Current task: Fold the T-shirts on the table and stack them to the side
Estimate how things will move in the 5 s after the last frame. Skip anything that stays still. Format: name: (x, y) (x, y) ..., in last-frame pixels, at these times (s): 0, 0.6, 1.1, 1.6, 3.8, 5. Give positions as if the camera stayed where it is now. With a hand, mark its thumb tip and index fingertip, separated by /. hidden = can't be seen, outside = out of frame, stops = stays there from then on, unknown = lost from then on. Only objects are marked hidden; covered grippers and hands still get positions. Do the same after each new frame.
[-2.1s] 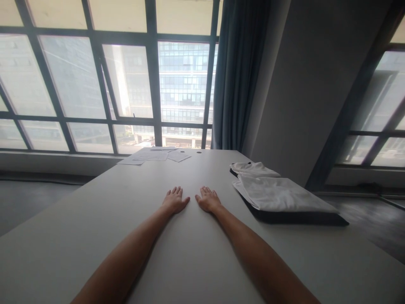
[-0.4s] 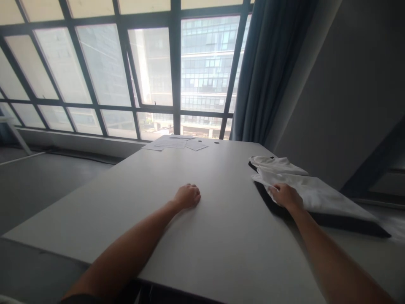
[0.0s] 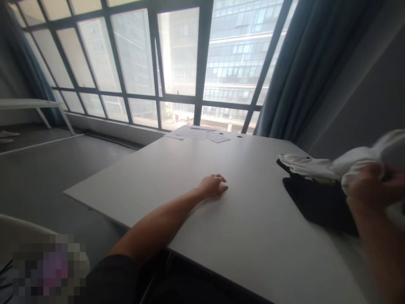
large white T-shirt: (370, 165) (229, 167) (214, 153) (195, 184) (193, 182) (187, 155)
left hand: (228, 187)/(227, 183) (226, 169)/(228, 168) (212, 162)/(206, 162) (172, 164)/(165, 151) unknown
right hand: (360, 159)/(367, 157) (220, 166)/(219, 162) (234, 165)/(233, 162) (217, 200)/(218, 199) (264, 160)/(267, 161) (195, 171)/(194, 167)

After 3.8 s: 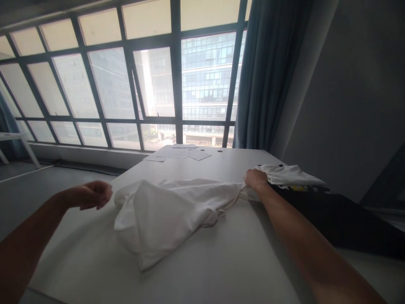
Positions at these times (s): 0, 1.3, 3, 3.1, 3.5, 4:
large white T-shirt: (174, 213) (164, 183) (149, 193) stops
black T-shirt with pink lettering: (342, 221) (342, 221) (349, 225) (345, 220) (234, 197) (215, 191)
right hand: (243, 177)/(246, 178) (174, 200)/(174, 194) (284, 187)/(286, 188) (286, 181)/(289, 184) (237, 157)/(242, 162) unknown

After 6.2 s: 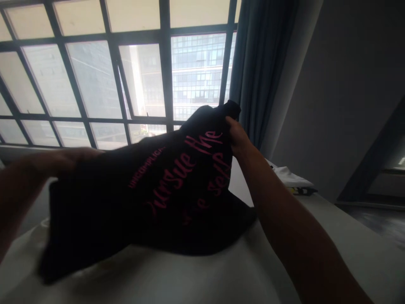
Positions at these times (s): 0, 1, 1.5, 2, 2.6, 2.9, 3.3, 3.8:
black T-shirt with pink lettering: (165, 194) (146, 214) (147, 205) (137, 201) (126, 196) stops
thin white T-shirt: (291, 178) (291, 178) (291, 178) (291, 178) (291, 178) (284, 172) (285, 169) (236, 192)
right hand: (219, 113)/(210, 118) (188, 183)/(192, 177) (178, 217)/(180, 193) (243, 177)/(244, 175) (266, 187)/(267, 182) (274, 181)/(273, 181) (285, 163)/(283, 162) (247, 158)/(247, 160)

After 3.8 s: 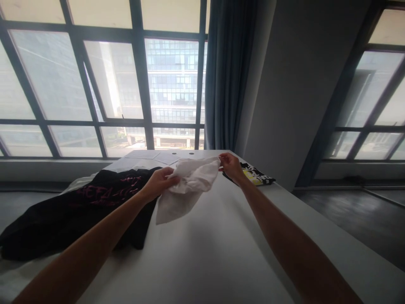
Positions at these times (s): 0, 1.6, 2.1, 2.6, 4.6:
thin white T-shirt: (189, 183) (209, 207) (171, 174) (175, 206) (93, 196)
black T-shirt with yellow and white print: (253, 175) (253, 175) (253, 175) (253, 175) (245, 170)
left hand: (182, 179)/(178, 178) (159, 190)/(156, 192) (97, 138)/(92, 139) (174, 196)/(178, 178) (142, 185)/(142, 180)
right hand: (215, 156)/(216, 158) (221, 174)/(225, 177) (211, 141)/(208, 157) (176, 162)/(172, 159) (247, 161)/(245, 163)

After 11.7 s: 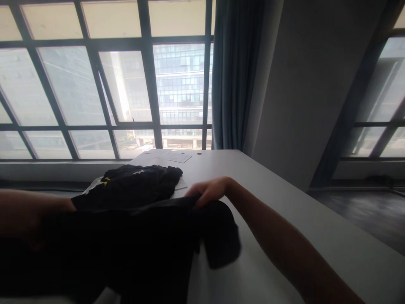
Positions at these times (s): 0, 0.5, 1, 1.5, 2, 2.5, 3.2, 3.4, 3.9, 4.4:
plain black T-shirt: (133, 249) (122, 212) (121, 210) (147, 205) (194, 230) (214, 223) (232, 222) (240, 220) (227, 221) (226, 223)
right hand: (192, 207)/(185, 205) (172, 192)/(175, 181) (216, 193)/(215, 193) (213, 188)/(211, 187) (226, 170)/(226, 169) (230, 197)/(233, 186) (252, 205)/(248, 189) (259, 205)/(258, 190) (242, 205)/(239, 190) (240, 199)/(238, 187)

